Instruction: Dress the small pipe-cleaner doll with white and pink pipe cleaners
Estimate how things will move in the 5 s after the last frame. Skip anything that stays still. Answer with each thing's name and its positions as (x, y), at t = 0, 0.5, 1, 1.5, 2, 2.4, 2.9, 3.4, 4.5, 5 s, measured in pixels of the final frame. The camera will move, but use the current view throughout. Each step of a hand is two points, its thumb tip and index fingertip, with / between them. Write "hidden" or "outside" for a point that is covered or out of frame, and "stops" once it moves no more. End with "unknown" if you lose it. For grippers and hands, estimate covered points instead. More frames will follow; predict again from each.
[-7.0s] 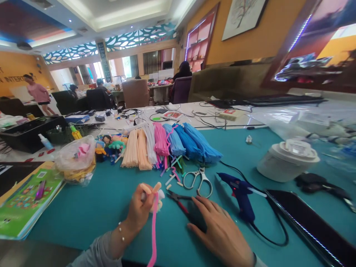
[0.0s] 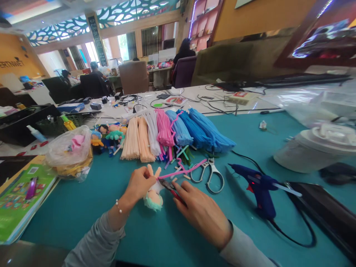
long pink pipe cleaner: (185, 171) (199, 177) (196, 181) (192, 182) (192, 185) (192, 186) (187, 186) (186, 187) (187, 185) (184, 182)

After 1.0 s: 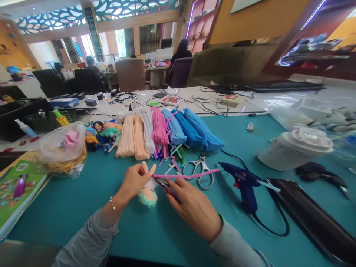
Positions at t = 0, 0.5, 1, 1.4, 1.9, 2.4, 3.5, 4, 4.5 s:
long pink pipe cleaner: (188, 177) (185, 178) (185, 181) (185, 182) (180, 182) (179, 183) (180, 181) (178, 178) (178, 178)
right hand: (169, 192)/(165, 185) (168, 193)/(165, 185) (167, 194)/(164, 183) (166, 195)/(163, 182) (164, 193)/(162, 183) (164, 191)/(161, 185) (166, 192)/(162, 182) (166, 190)/(163, 179) (164, 190)/(161, 178)

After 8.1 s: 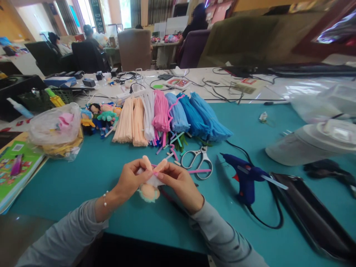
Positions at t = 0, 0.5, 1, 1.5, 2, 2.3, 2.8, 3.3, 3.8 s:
right hand: (156, 174)/(158, 173) (155, 173)/(156, 175) (166, 173)/(166, 176) (162, 176)/(160, 179) (161, 175)/(158, 178) (161, 173)/(159, 180) (160, 171)/(160, 172) (163, 173)/(162, 177) (159, 176)/(159, 182)

